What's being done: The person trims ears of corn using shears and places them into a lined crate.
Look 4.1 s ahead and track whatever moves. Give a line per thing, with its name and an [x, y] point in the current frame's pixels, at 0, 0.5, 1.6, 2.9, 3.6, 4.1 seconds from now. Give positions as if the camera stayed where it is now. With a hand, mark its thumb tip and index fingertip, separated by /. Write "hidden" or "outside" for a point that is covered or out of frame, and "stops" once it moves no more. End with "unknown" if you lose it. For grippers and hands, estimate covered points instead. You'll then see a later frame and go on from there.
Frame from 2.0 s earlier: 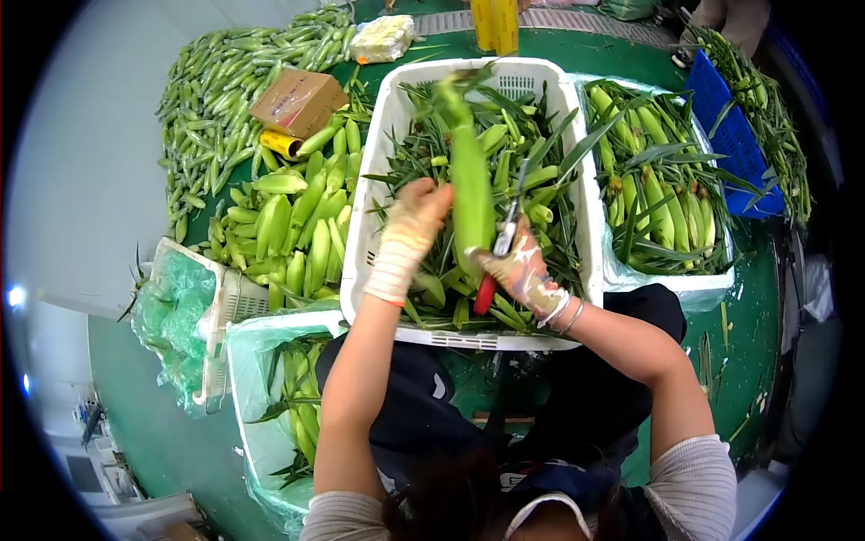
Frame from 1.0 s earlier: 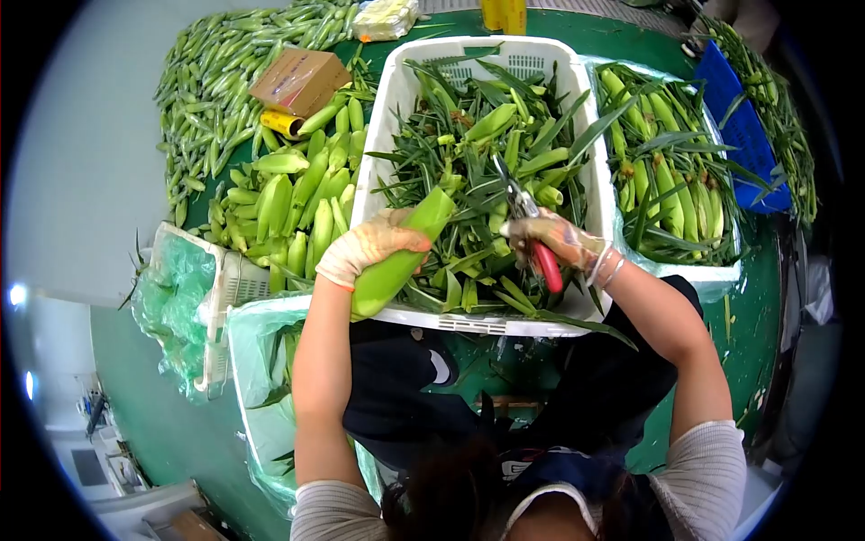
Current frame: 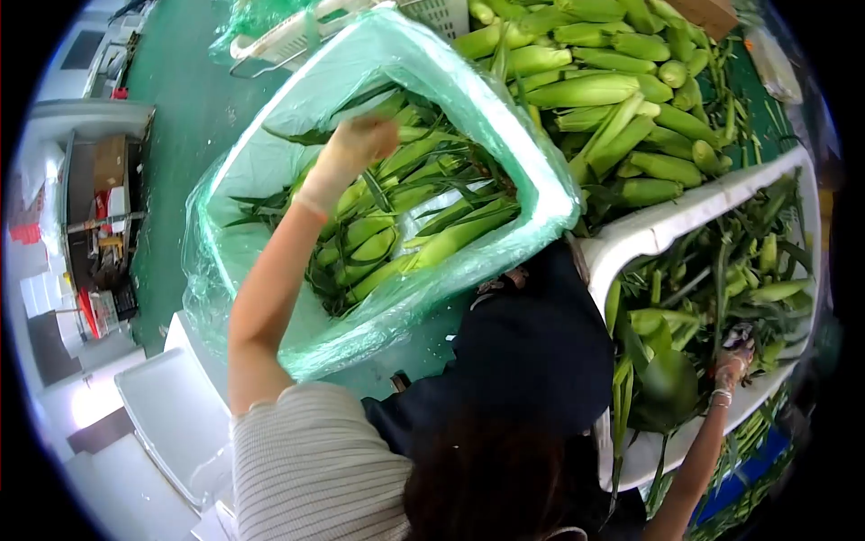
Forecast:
red-handled pruning shears: [735, 344] [737, 371] [758, 330] [784, 449] [754, 445] [772, 455]
large leafy ear of corn: [449, 242] [457, 223] [383, 195] [740, 497] stops
left hand: [391, 126]/[395, 138] [455, 237]/[443, 207] [382, 214]/[385, 173] [767, 426]/[771, 398] [763, 428]/[770, 411] [779, 413]/[782, 392]
right hand: [726, 346]/[745, 340] [726, 367]/[748, 361] [750, 331]/[776, 321] [760, 468]/[785, 440] [736, 461]/[753, 439] [756, 491]/[783, 447]

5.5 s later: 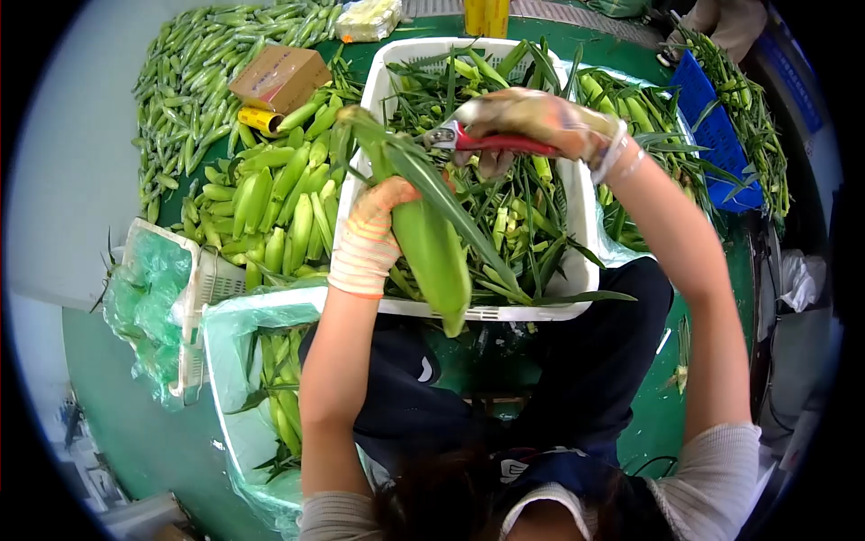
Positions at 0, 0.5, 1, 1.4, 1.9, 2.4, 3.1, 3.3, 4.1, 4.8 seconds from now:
red-handled pruning shears: [459, 138] [459, 142] [459, 128] [501, 169] [545, 147] [475, 159] [436, 170] [441, 170] [452, 184] [459, 180]
large leafy ear of corn: [422, 230] [434, 232] [427, 228] [457, 229] [458, 198] [465, 238] stops
left hand: [407, 186]/[430, 173] [408, 183]/[424, 159] [410, 196]/[420, 163] [471, 187]/[472, 187] [438, 152]/[422, 170] [455, 189]/[467, 173] [418, 191]/[431, 181] [428, 192]/[438, 193] [434, 200]/[445, 194] [442, 200]/[457, 200]
right hand: [466, 113]/[458, 136] [464, 167]/[464, 137] [455, 150]/[457, 137] [504, 162]/[486, 169] [571, 141]/[556, 143] [509, 171]/[490, 168] [475, 197]/[465, 185] [478, 194]/[475, 180] [462, 213]/[460, 195] [477, 201]/[470, 190]

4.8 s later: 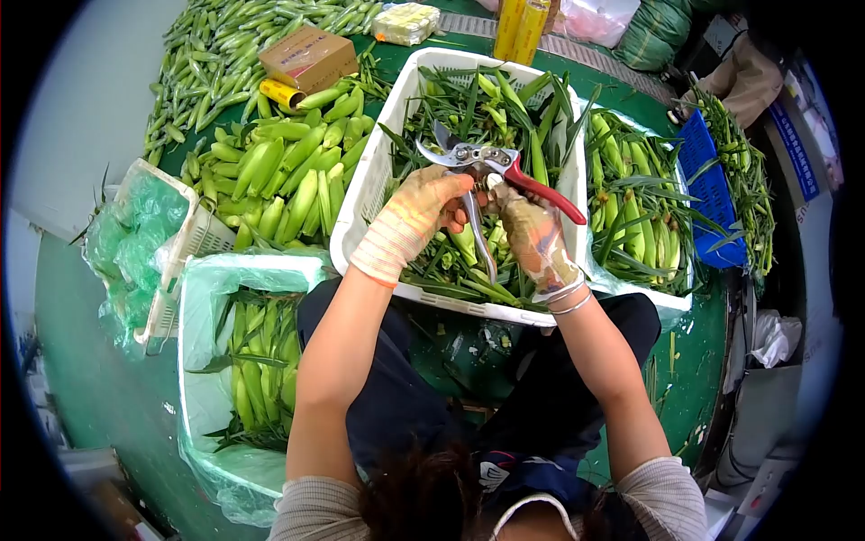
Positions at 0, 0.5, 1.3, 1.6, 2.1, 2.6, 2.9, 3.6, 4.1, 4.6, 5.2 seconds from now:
red-handled pruning shears: [482, 166] [490, 169] [495, 177] [496, 182] [518, 181] [513, 199] [510, 201] [493, 208] [524, 221] [581, 190] [504, 253]
large leafy ear of corn: [462, 239] [462, 239] [462, 239] [462, 239] [462, 239] [462, 239] [462, 239] [462, 239] [462, 239] [454, 210] [442, 125]
left hand: [468, 178]/[477, 184] [483, 187]/[482, 187] [476, 180]/[479, 184] [482, 181]/[454, 175] [494, 202]/[494, 175] [493, 215]/[495, 197] [494, 216]/[492, 198] [465, 198]/[445, 184] [512, 249]/[511, 242] [455, 188]/[441, 193] [391, 89]/[393, 99]
right hand: [494, 188]/[489, 180] [493, 191]/[495, 183] [513, 198]/[513, 172] [515, 196]/[516, 177] [525, 199]/[533, 177] [527, 209]/[524, 193] [522, 213]/[521, 195] [524, 223]/[521, 203] [586, 236]/[538, 206] [581, 209]/[554, 191] [484, 266]/[494, 240]

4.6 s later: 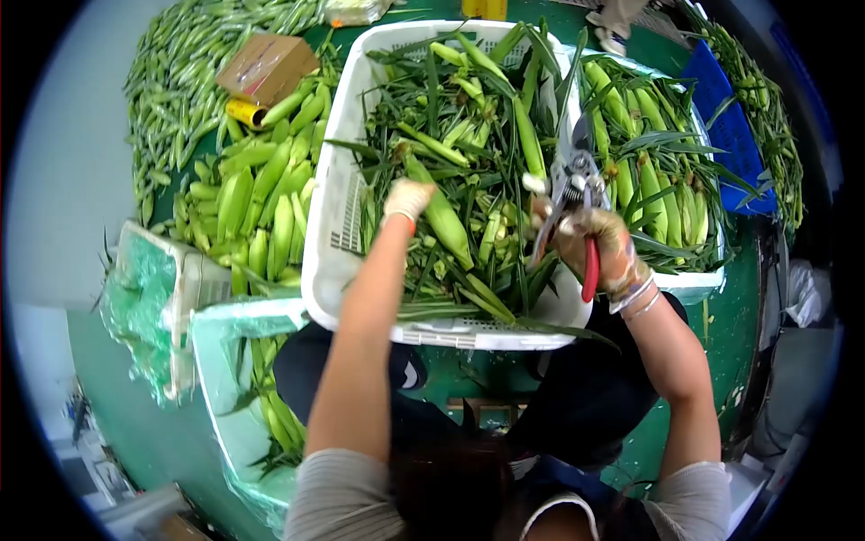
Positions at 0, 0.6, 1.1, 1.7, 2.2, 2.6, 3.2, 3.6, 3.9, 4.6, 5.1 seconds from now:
red-handled pruning shears: [574, 193] [484, 283] [473, 244] [490, 231] [473, 238] [478, 261] [503, 229] [475, 227] [471, 257] [438, 288] [313, 345]
large leafy ear of corn: [438, 211] [363, 148] [378, 180] [386, 197] [430, 204] [394, 216] [324, 188] [245, 156] hidden hidden hidden
short ear of corn in green husk: hidden hidden hidden hidden hidden hidden hidden hidden hidden [256, 422] [230, 326]
left hand: [432, 187]/[420, 193] [287, 127]/[304, 130] [337, 156]/[316, 174] [311, 142]/[323, 144] [429, 175]/[419, 158] [412, 225]/[393, 187] [318, 160]/[329, 160] [232, 164]/[242, 159] [251, 379]/[256, 380] [273, 447]/[256, 438] [236, 366]/[205, 332]
right hand: [575, 225]/[538, 195] [458, 309]/[472, 265] [453, 232]/[453, 239] [472, 261]/[480, 227] [437, 253]/[442, 228] [455, 274]/[466, 249] [486, 247]/[495, 249] [468, 237]/[466, 247] [464, 258]/[461, 260] [433, 318]/[426, 267] [310, 370]/[282, 296]

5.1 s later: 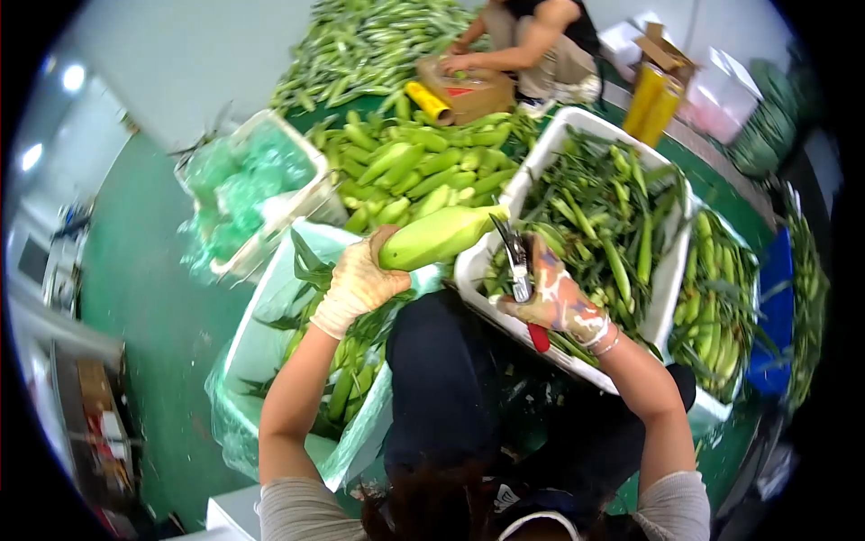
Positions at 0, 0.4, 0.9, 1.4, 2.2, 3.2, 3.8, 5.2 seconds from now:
red-handled pruning shears: [522, 284] [611, 285] [604, 316] [595, 302] [617, 286] [595, 311] [584, 332] [637, 277]
short ear of corn in green husk: [432, 238] [538, 251] [577, 277] [560, 227] [576, 262] hidden hidden hidden
ear of corn in green husk: hidden hidden hidden hidden hidden [312, 337] [312, 310] [598, 238]
left hand: [407, 272]/[398, 228] [495, 253]/[511, 217] [590, 232]/[588, 229] [558, 248]/[547, 217] [582, 266]/[593, 266] [325, 347]/[321, 349] [322, 334]/[313, 313] [588, 249]/[618, 226]
right hand: [502, 303]/[521, 240] [593, 283]/[587, 283] [595, 285]/[596, 267] [578, 310]/[595, 279] [600, 305]/[599, 294] [591, 309]/[581, 317] [569, 341]/[584, 299] [621, 287]/[629, 268]

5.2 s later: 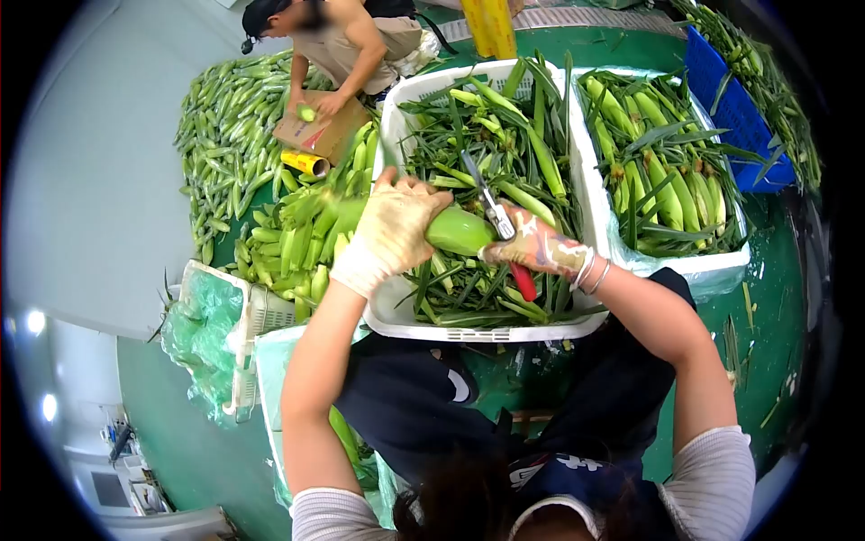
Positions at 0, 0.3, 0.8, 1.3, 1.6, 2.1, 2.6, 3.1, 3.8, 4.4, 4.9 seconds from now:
red-handled pruning shears: [503, 226] [498, 249] [502, 237] [515, 233] [491, 248] [509, 246] [515, 265] [453, 310] [493, 249] [502, 240] [486, 244]
ear of corn in green husk: [426, 225] [430, 220] [384, 236] [412, 253] [425, 262] [278, 237] hidden hidden hidden hidden hidden
ear of corn with pale stalk: [307, 428] [307, 428] [307, 428] [307, 428] [307, 428] [307, 428] [328, 424] [285, 387] [342, 247] [429, 218] [392, 241]
left hand: [422, 242]/[436, 198] [411, 208]/[403, 196] [391, 210]/[372, 201] [433, 241]/[430, 225] [423, 240]/[446, 241] [260, 242]/[272, 226] [343, 440]/[340, 443] [318, 409]/[301, 407] [339, 270]/[324, 250] [393, 185]/[395, 180] [394, 202]/[394, 196]
right hand: [485, 253]/[492, 221] [485, 271]/[491, 248] [500, 264]/[514, 225] [500, 261]/[508, 259] [480, 274]/[479, 260] [502, 262]/[503, 263] [508, 265]/[518, 278] [453, 333]/[440, 279] [472, 269]/[486, 266] [487, 264]/[493, 220] [487, 258]/[500, 230]

